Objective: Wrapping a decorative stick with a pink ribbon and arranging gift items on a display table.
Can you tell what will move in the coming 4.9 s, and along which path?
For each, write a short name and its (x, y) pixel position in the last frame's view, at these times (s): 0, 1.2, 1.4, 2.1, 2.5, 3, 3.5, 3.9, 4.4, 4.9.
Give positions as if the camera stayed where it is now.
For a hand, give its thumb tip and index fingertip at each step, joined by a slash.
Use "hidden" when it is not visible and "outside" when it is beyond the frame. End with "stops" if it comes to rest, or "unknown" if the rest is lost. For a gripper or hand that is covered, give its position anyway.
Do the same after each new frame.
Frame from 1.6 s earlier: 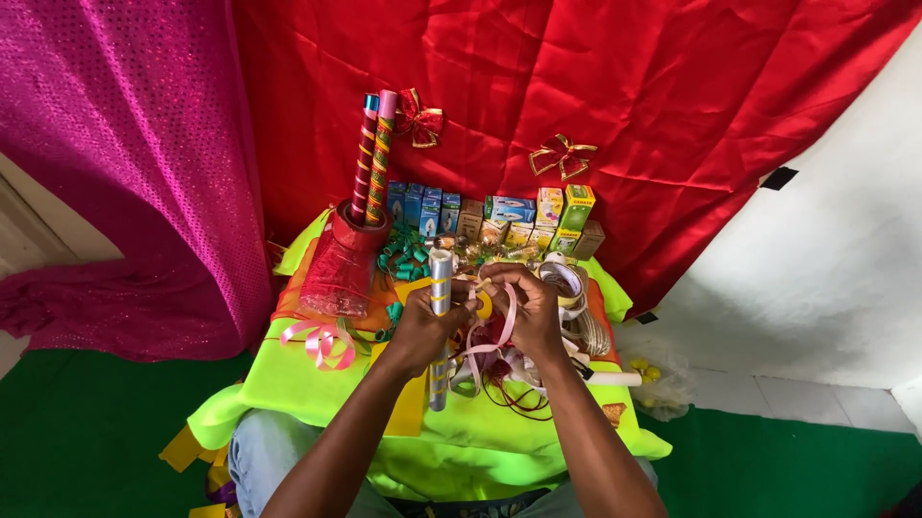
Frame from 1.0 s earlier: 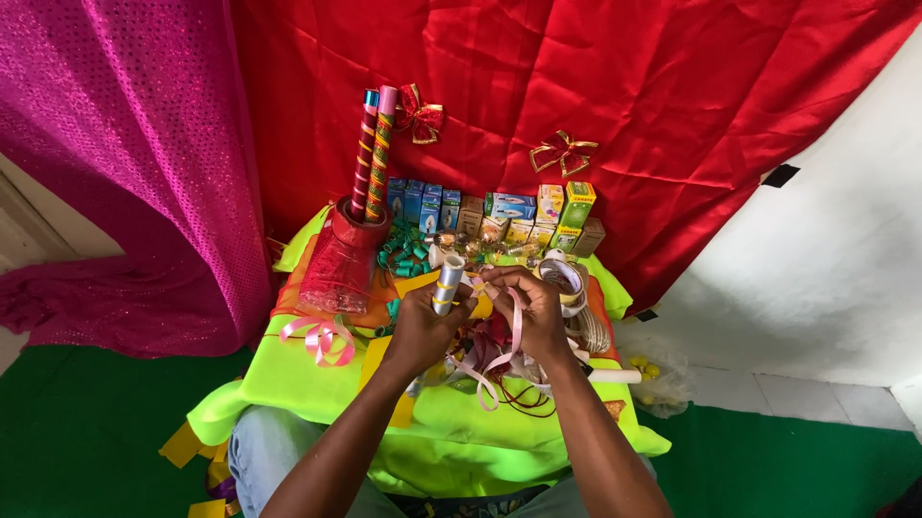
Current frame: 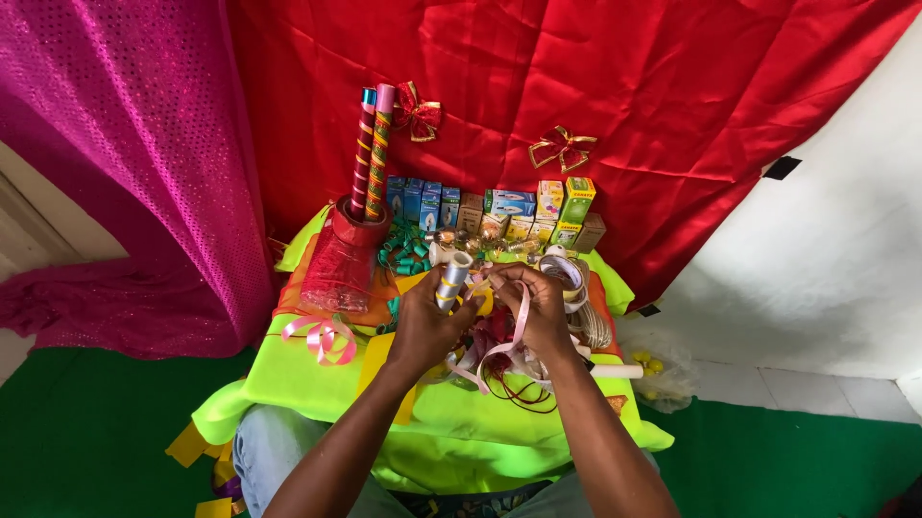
silver stick with yellow spiral: (434, 322) (435, 322) (436, 323) (436, 324) (414, 311) (410, 301) (434, 270) (437, 261) (461, 299) (456, 319)
long pale pink ribbon: (517, 334) (517, 337) (517, 337) (513, 338) (531, 336) (540, 324) (502, 319) (512, 326) (508, 352) (510, 340)
left hand: (475, 304)/(466, 292) (477, 303)/(479, 303) (477, 305)/(479, 305) (476, 305)/(478, 306) (448, 289)/(453, 288) (454, 275)/(448, 264) (455, 228)/(452, 229) (458, 213)/(454, 220) (502, 267)/(501, 257) (480, 288)/(483, 261)
right hand: (487, 277)/(483, 276) (482, 285)/(481, 281) (482, 283)/(482, 281) (480, 287)/(482, 287) (505, 275)/(494, 269) (517, 249)/(510, 232) (490, 284)/(475, 274) (532, 269)/(507, 256) (504, 268)/(496, 259) (511, 283)/(507, 292)

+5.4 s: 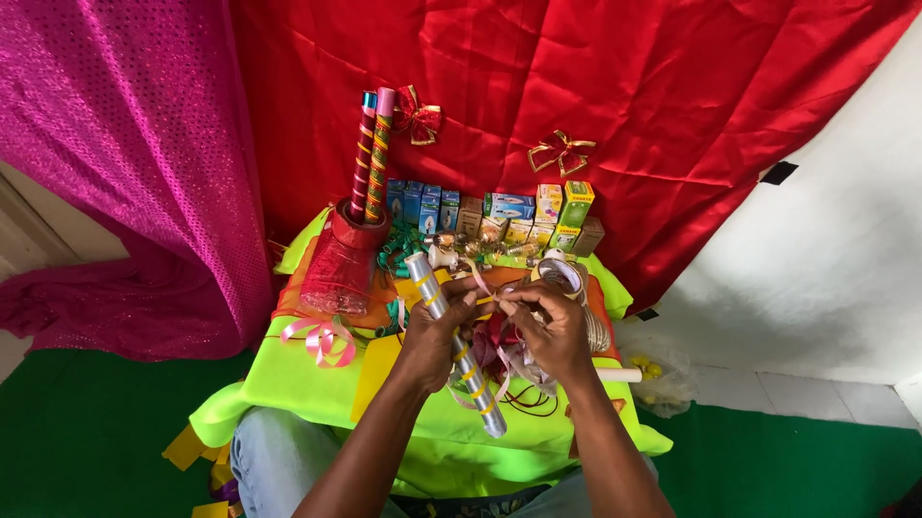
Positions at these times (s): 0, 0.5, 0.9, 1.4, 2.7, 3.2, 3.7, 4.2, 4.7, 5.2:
silver stick with yellow spiral: (457, 345) (453, 346) (457, 350) (461, 358) (445, 431) (445, 433) (452, 442) stops
long pale pink ribbon: (504, 357) (504, 360) (503, 357) (506, 362) (501, 392) (497, 393) (497, 396) (499, 398) (497, 403) (498, 406)
left hand: (475, 299)/(480, 284) (475, 312)/(474, 287) (474, 311)/(476, 298) (496, 316)/(491, 320) (468, 371)/(469, 374) (473, 375)/(477, 390) (477, 381)/(479, 395) (465, 378)/(478, 398) (472, 380)/(494, 374) (474, 381)/(482, 401)
right hand: (505, 303)/(504, 301) (503, 309)/(506, 306) (511, 313)/(507, 313) (502, 320)/(495, 306) (497, 371)/(490, 374) (496, 374)/(491, 373) (488, 378)/(486, 376) (495, 375)/(490, 373) (488, 376)/(486, 377) (488, 377)/(487, 381)

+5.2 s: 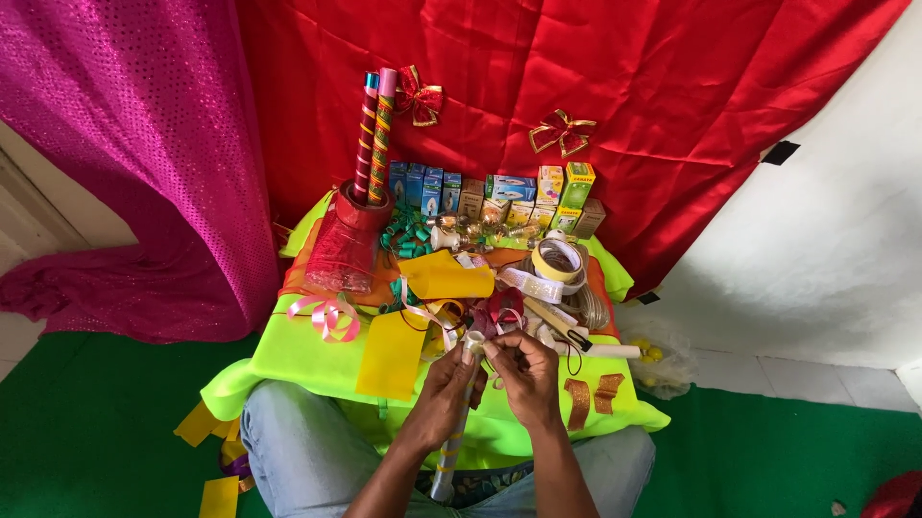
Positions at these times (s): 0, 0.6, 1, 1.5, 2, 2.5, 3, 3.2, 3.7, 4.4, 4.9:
silver stick with yellow spiral: (458, 414) (457, 415) (457, 415) (455, 416) (453, 417) (457, 427) (458, 433) (458, 433) (460, 420) stops
long pale pink ribbon: (498, 377) (498, 379) (498, 380) (498, 378) (498, 378) (500, 369) (501, 362) (502, 361) (510, 362) (509, 362) (514, 378)
left hand: (476, 352)/(483, 372) (481, 358)/(486, 372) (474, 352)/(475, 382) (469, 352)/(471, 384) (470, 351)/(468, 384) (463, 347)/(487, 382) (460, 342)/(481, 375) (460, 342)/(486, 380) (473, 357)/(490, 369) (475, 360)/(494, 379) (481, 365)/(485, 363)
right hand: (489, 350)/(488, 354) (488, 352)/(486, 354) (488, 354)/(486, 357) (491, 354)/(488, 360) (489, 358)/(489, 364) (485, 356)/(484, 364) (494, 351)/(492, 353) (493, 352)/(490, 354) (499, 350)/(499, 356) (500, 349)/(500, 352) (512, 352)/(510, 361)

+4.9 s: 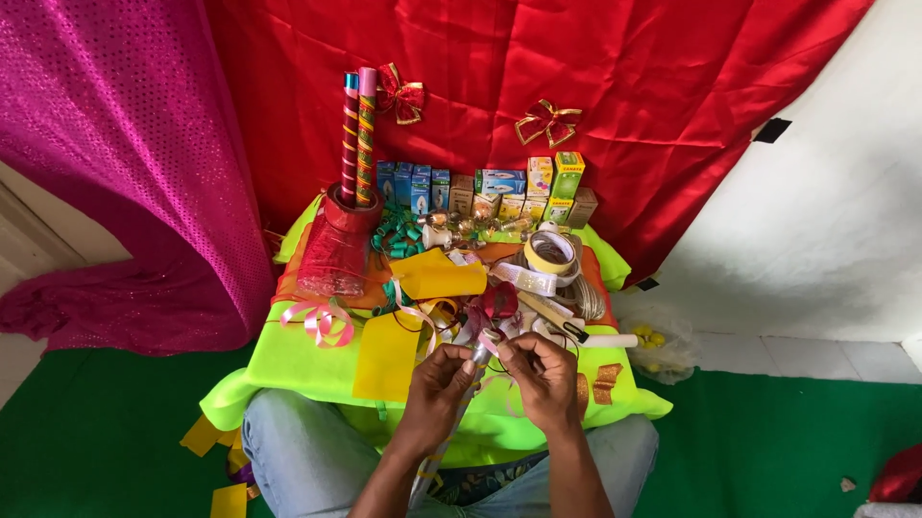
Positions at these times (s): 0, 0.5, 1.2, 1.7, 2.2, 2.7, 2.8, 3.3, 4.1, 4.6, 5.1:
silver stick with yellow spiral: (452, 422) (457, 421) (448, 339) (451, 393) (451, 404) (453, 400) (453, 400) (470, 392) (457, 396) (453, 388) (461, 390)
long pale pink ribbon: (507, 377) (509, 355) (518, 298) (498, 322) (490, 329) (495, 344) (495, 355) (505, 311) (487, 362) stops
left hand: (473, 365)/(478, 363) (468, 351)/(482, 357) (444, 276)/(471, 278) (443, 313)/(475, 322) (448, 332)/(469, 328) (448, 329)/(471, 331) (447, 331)/(468, 334) (480, 327)/(472, 316) (465, 330)/(474, 329) (475, 338)/(469, 324) (463, 334)/(463, 335)
right hand: (504, 351)/(503, 359) (505, 334)/(502, 338) (511, 250)/(505, 250) (497, 300)/(492, 308) (489, 319)/(489, 332) (470, 333)/(473, 351) (475, 330)/(480, 349) (514, 278)/(514, 290) (490, 300)/(478, 283) (481, 326)/(482, 330) (505, 317)/(501, 307)

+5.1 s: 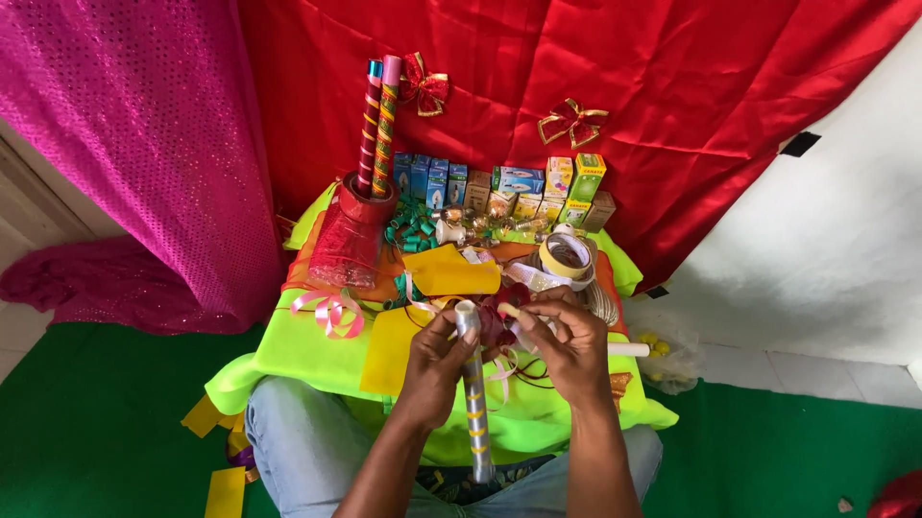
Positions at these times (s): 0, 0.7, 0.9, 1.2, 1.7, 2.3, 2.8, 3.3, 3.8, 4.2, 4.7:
silver stick with yellow spiral: (474, 391) (476, 393) (475, 390) (484, 379) (526, 381) (533, 370) (528, 370) (529, 372) (528, 375) (525, 377) (523, 381)
long pale pink ribbon: (504, 363) (504, 369) (503, 369) (502, 373) (496, 369) (500, 370) (498, 369) (494, 372) stops
left hand: (478, 335)/(479, 335) (495, 335)/(502, 313) (488, 329)/(495, 307) (486, 323)/(492, 300) (473, 310)/(481, 304) (476, 319)/(474, 314) (479, 323)/(479, 312) (487, 328)/(475, 309) (480, 322)/(475, 311) stops
right hand: (523, 320)/(519, 309) (492, 320)/(503, 324) (501, 326)/(509, 323) (479, 368)/(490, 311) (518, 353)/(537, 301) (515, 349)/(525, 311) (507, 352)/(509, 316) (503, 355)/(508, 316) (504, 358)/(507, 317) (501, 359)/(501, 313) (500, 369)/(490, 313)

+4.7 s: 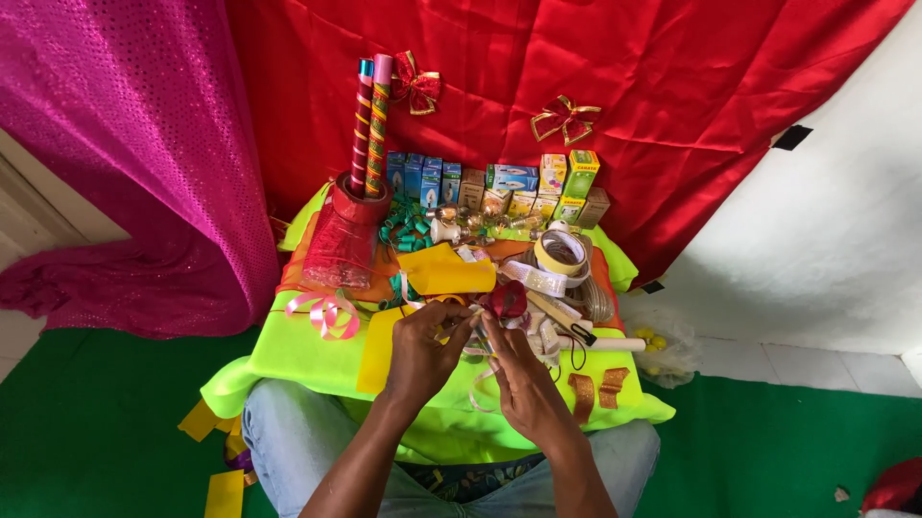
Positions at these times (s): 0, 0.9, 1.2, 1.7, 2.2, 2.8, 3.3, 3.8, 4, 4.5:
silver stick with yellow spiral: (519, 378) (518, 388) (516, 395) (515, 402) (526, 389) (527, 386) (516, 413) (523, 394) stops
long pale pink ribbon: (483, 371) (479, 372) (479, 374) (478, 372) (480, 373) (488, 369) (476, 361) (479, 372) (468, 372) (457, 373)
left hand: (476, 321)/(472, 314) (474, 326)/(477, 315) (476, 329)/(480, 318) (478, 332)/(481, 324) (478, 326)/(481, 314) (477, 324)/(483, 313) (484, 338)/(496, 327) (480, 336)/(490, 322) (480, 337)/(486, 318) (473, 339)/(479, 330)
right hand: (496, 366)/(485, 310) (487, 360)/(485, 312) (494, 363)/(491, 317) (490, 371)/(493, 319) (486, 366)/(496, 327) (511, 358)/(509, 323) (506, 373)/(491, 346) (495, 376)/(486, 359) (506, 375)/(502, 342) (503, 373)/(495, 349)

